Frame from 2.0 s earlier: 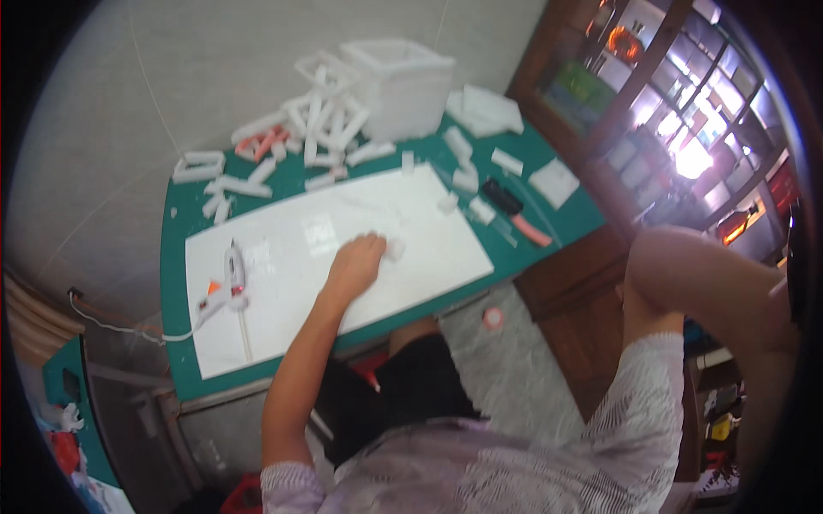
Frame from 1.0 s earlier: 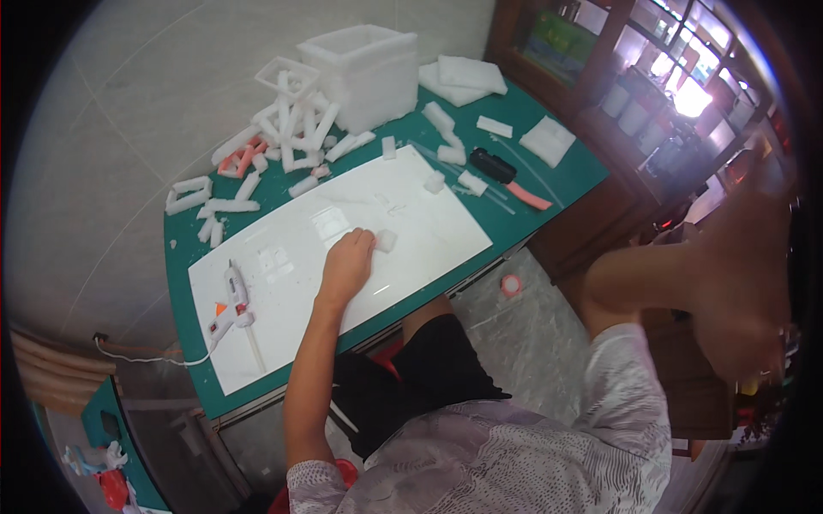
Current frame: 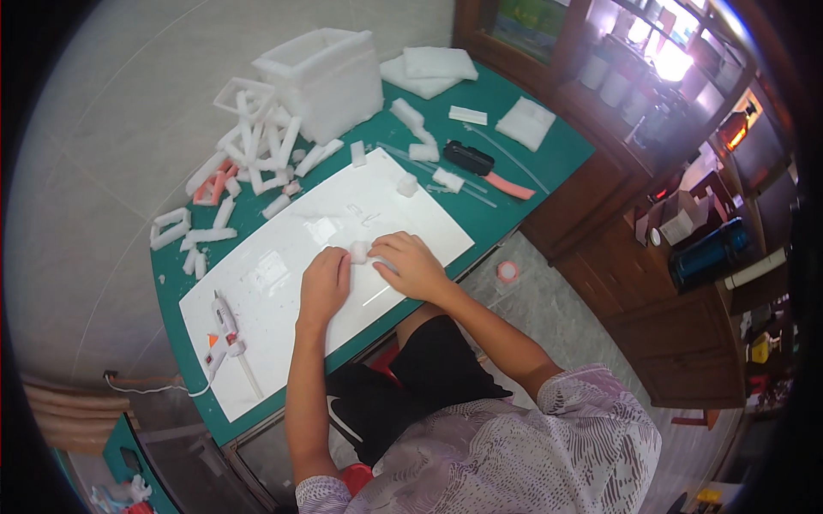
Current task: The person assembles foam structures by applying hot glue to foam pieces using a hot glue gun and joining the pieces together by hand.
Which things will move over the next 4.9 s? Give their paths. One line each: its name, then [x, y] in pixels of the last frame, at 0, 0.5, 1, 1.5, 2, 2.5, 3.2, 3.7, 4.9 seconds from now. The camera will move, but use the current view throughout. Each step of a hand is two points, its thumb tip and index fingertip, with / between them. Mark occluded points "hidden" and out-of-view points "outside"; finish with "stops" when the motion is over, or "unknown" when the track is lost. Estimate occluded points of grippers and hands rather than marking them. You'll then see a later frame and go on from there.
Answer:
small white foam cube: [360, 252] [356, 254] [361, 249] [328, 206] [361, 201] stops
rectangular white foam sheet: [526, 122] [526, 122] [526, 122] [526, 122] [526, 122] [523, 120] [436, 121] [315, 303] [320, 291]
small white foam offcut: [381, 262] hidden hidden hidden [453, 124] stops
left hand: [347, 259]/[346, 259] [345, 259]/[343, 256] [353, 257]/[352, 254] [316, 209]/[316, 206] [377, 179]/[377, 162] [345, 304]/[341, 294] [350, 302]/[346, 291] [315, 348]/[300, 336] [229, 349]/[221, 325]
right hand: [377, 268]/[374, 257] [380, 266]/[375, 257] [390, 257]/[385, 250] [380, 265]/[377, 263] [456, 185]/[451, 175] [520, 146]/[526, 130] [478, 160]/[475, 141] [366, 346]/[350, 329] [302, 262]/[312, 251]

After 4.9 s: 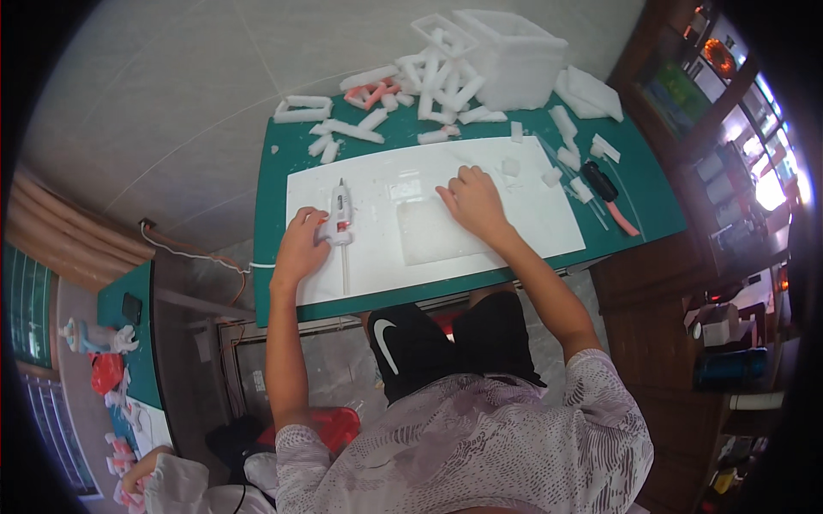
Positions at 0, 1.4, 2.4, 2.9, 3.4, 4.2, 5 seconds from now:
rectangular white foam sheet: [444, 227] [413, 187] [412, 191] [410, 191] [409, 190] [409, 190] hidden
white hot glue gun: [341, 213] [373, 215] [383, 219] stops
left hand: [321, 242]/[324, 216] [386, 231]/[382, 236] [393, 237]/[390, 240] [393, 234]/[390, 245] [394, 237]/[389, 245] [391, 239]/[387, 237] [393, 237]/[390, 238]
right hand: [438, 195]/[450, 190] [416, 191]/[417, 172] stops

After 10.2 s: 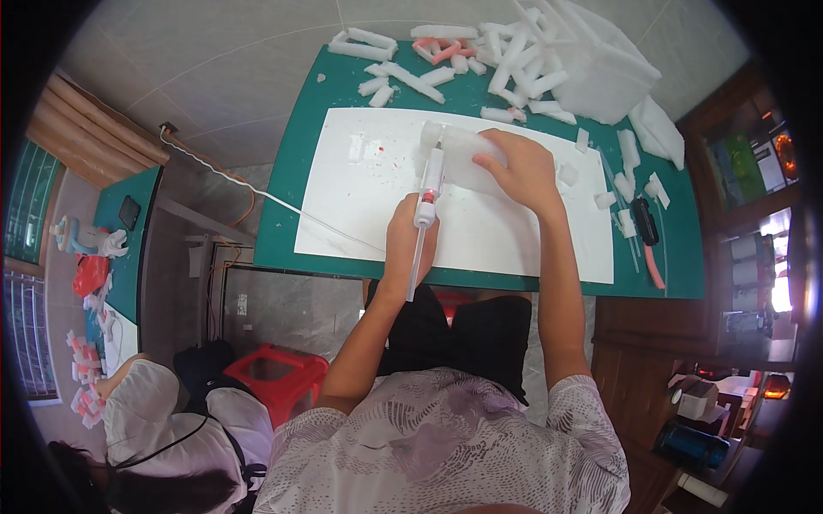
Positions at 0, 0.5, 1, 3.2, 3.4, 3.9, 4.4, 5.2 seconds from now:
rectangular white foam sheet: [470, 161] [469, 160] [469, 161] hidden hidden [449, 158] [454, 154] [470, 158]
white hot glue gun: [431, 185] [431, 185] [432, 185] [432, 183] [430, 183] [400, 188] [404, 184] [428, 182]
left hand: [430, 209]/[427, 205] [430, 208]/[427, 206] [431, 209]/[427, 207] [429, 210]/[425, 207] [428, 210]/[424, 209] [406, 215]/[405, 201] [408, 208]/[403, 198] [425, 209]/[421, 206]

